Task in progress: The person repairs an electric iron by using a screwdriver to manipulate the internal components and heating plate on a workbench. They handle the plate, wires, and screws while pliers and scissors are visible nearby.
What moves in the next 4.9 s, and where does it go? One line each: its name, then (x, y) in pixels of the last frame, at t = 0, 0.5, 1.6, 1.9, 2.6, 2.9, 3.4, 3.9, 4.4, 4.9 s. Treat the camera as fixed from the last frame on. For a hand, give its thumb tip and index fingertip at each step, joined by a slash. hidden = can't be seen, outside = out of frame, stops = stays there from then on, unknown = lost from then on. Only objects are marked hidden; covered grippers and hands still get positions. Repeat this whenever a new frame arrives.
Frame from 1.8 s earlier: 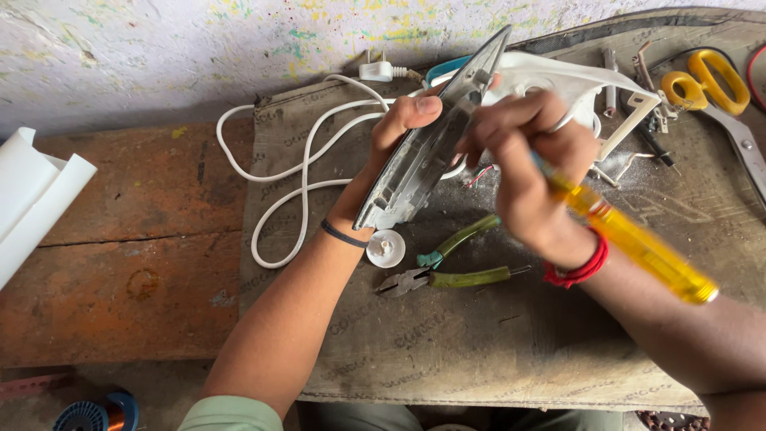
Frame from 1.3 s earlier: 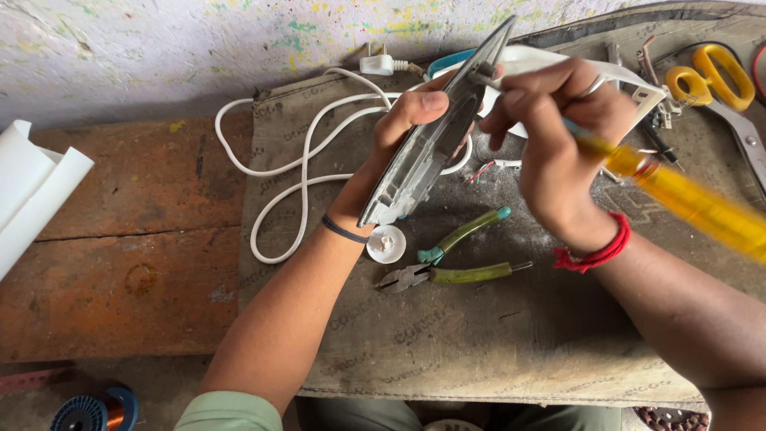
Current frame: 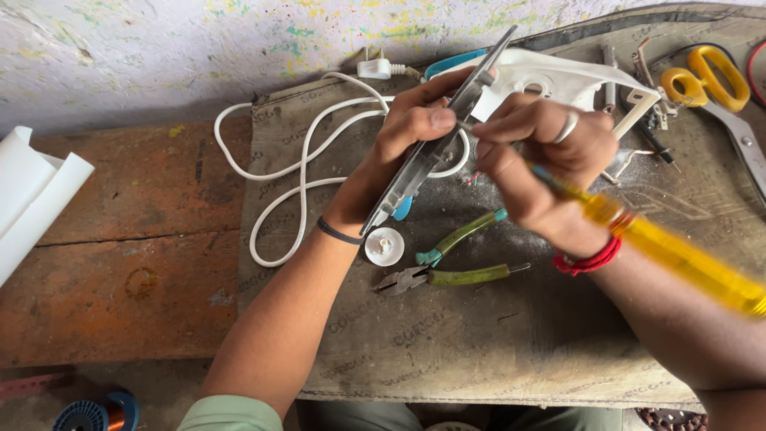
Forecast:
yellow-handled screwdriver: (613, 218) (636, 169) (633, 163) (602, 195) (603, 201) (607, 192) (553, 244) (621, 184) (570, 248) (630, 181)
left hand: (444, 116)/(486, 69) (437, 119)/(486, 75) (432, 106)/(483, 63) (428, 111)/(483, 67) (426, 95)/(485, 82) (431, 99)/(485, 78) (428, 104)/(481, 89) (446, 97)/(490, 82) (445, 99)/(493, 86) (437, 112)/(489, 82)
right hand: (500, 131)/(490, 148) (525, 93)/(515, 106) (514, 91)/(509, 108) (502, 104)/(496, 118) (508, 117)/(496, 130) (501, 117)/(495, 121) (460, 171)/(451, 175) (519, 121)/(512, 130) (487, 163)/(479, 173) (530, 99)/(515, 111)

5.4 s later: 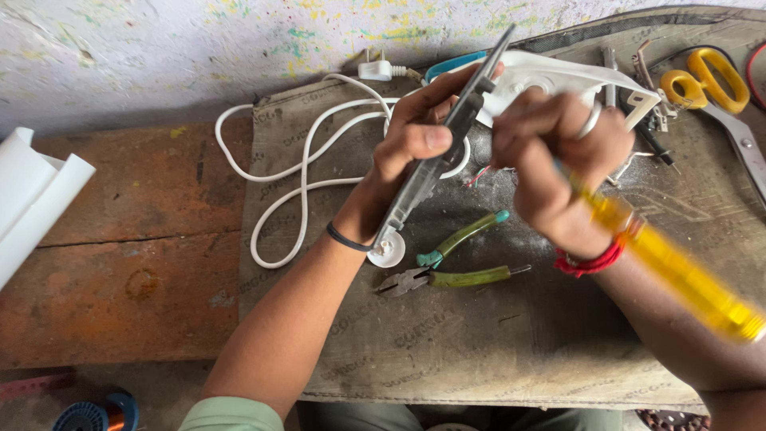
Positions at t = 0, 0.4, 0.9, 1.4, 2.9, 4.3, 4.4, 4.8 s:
yellow-handled screwdriver: (616, 219) (601, 231) (607, 227) (593, 233) (624, 214) (626, 207) (633, 202) (632, 202)
left hand: (441, 137)/(486, 70) (440, 142)/(482, 67) (455, 116)/(484, 70) (451, 116)/(485, 73) (452, 111)/(489, 64) (458, 107)/(490, 65) stops
right hand: (532, 123)/(515, 141) (507, 137)/(495, 148) (511, 130)/(503, 135) (517, 118)/(506, 134) (533, 110)/(512, 127) (529, 105)/(508, 120) (532, 115)/(512, 131) (515, 123)/(496, 150)

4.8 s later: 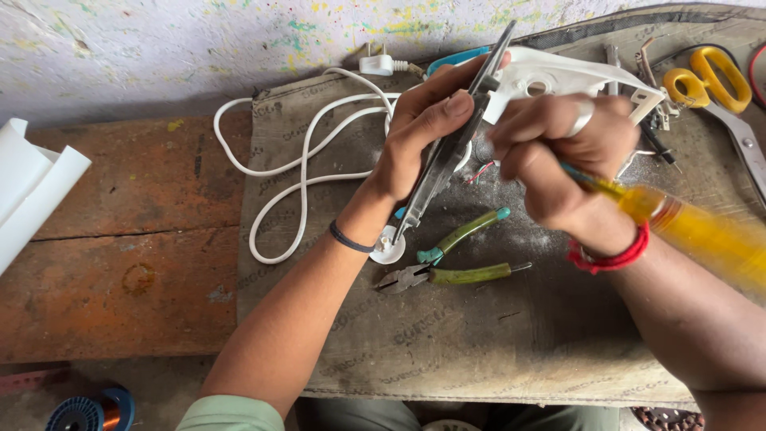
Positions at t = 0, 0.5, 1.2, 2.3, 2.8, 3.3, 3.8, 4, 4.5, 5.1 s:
metal iron soleplate: (457, 134) (452, 127) (446, 124) stops
yellow-handled screwdriver: (642, 204) (602, 240) (595, 218) (601, 197) (602, 197) (606, 184) (607, 197) (606, 192) (622, 187) (623, 188)
left hand: (462, 99)/(493, 64) (456, 93)/(486, 58) (448, 86)/(478, 54) (441, 83)/(474, 53) (439, 80)/(471, 50) (437, 81)/(471, 43) (444, 80)/(476, 50) (440, 87)/(472, 46) (447, 84)/(476, 53) (449, 86)/(485, 55)
right hand: (523, 121)/(502, 148) (490, 163)/(481, 176) (485, 174)/(479, 185) (500, 136)/(478, 155) (494, 132)/(480, 154) (491, 143)/(480, 163) (510, 123)/(487, 144) (485, 157)/(481, 177) (516, 118)/(504, 141) (525, 109)/(513, 123)

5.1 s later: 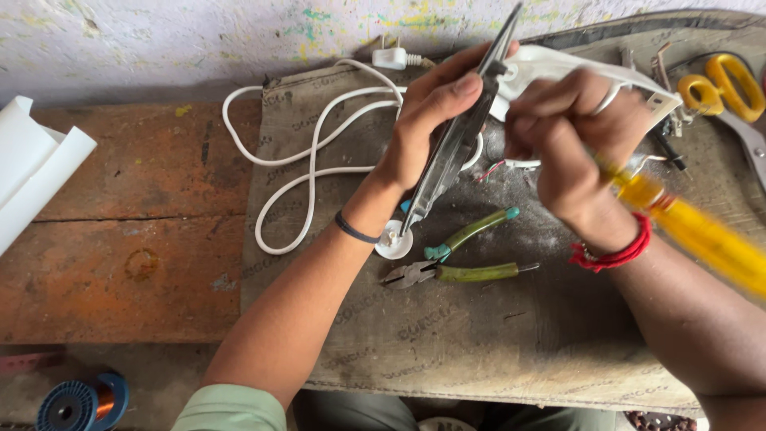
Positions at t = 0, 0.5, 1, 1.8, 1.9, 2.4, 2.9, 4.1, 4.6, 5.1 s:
metal iron soleplate: (462, 122) (464, 127) (465, 127) (457, 120) (450, 114) (440, 113) (442, 112) (436, 113) (442, 119) (448, 122)
yellow-handled screwdriver: (642, 193) (632, 211) (656, 183) (575, 249) (570, 251) (586, 189) (598, 190) (599, 171) (588, 179) (581, 188)
left hand: (469, 84)/(506, 54) (474, 90)/(507, 61) (474, 90)/(506, 61) (458, 79)/(499, 38) (449, 68)/(491, 38) (433, 55)/(466, 30) (428, 54)/(458, 32) (422, 58)/(447, 36) (438, 58)/(469, 30) (452, 66)/(475, 40)
right hand: (545, 110)/(532, 124) (523, 123)/(515, 137) (548, 113)/(536, 125) (471, 213)/(463, 224) (463, 207)/(458, 220) (471, 183)/(467, 195) (487, 162)/(475, 179) (476, 177)/(476, 191) (467, 179)/(466, 199) (468, 191)/(463, 210)

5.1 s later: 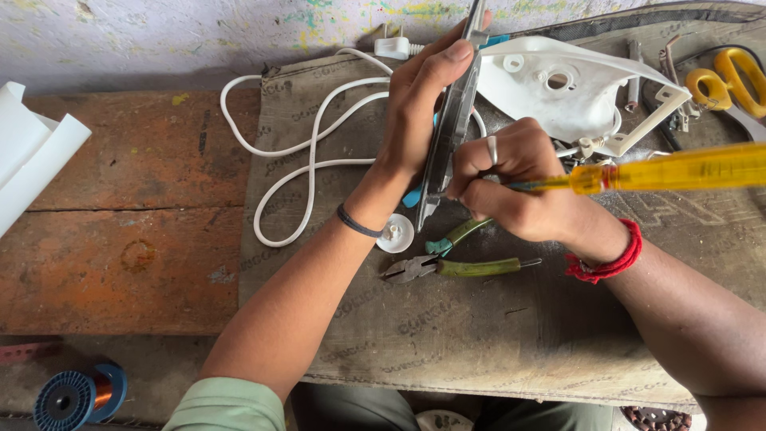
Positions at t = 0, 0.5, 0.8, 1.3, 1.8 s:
yellow-handled screwdriver: (590, 180) (595, 178) (599, 185) (600, 181) (614, 191)
right hand: (473, 182)/(468, 202) (482, 185)/(490, 209) (479, 178)/(474, 201) (478, 187)/(479, 207) (495, 151)/(490, 176)

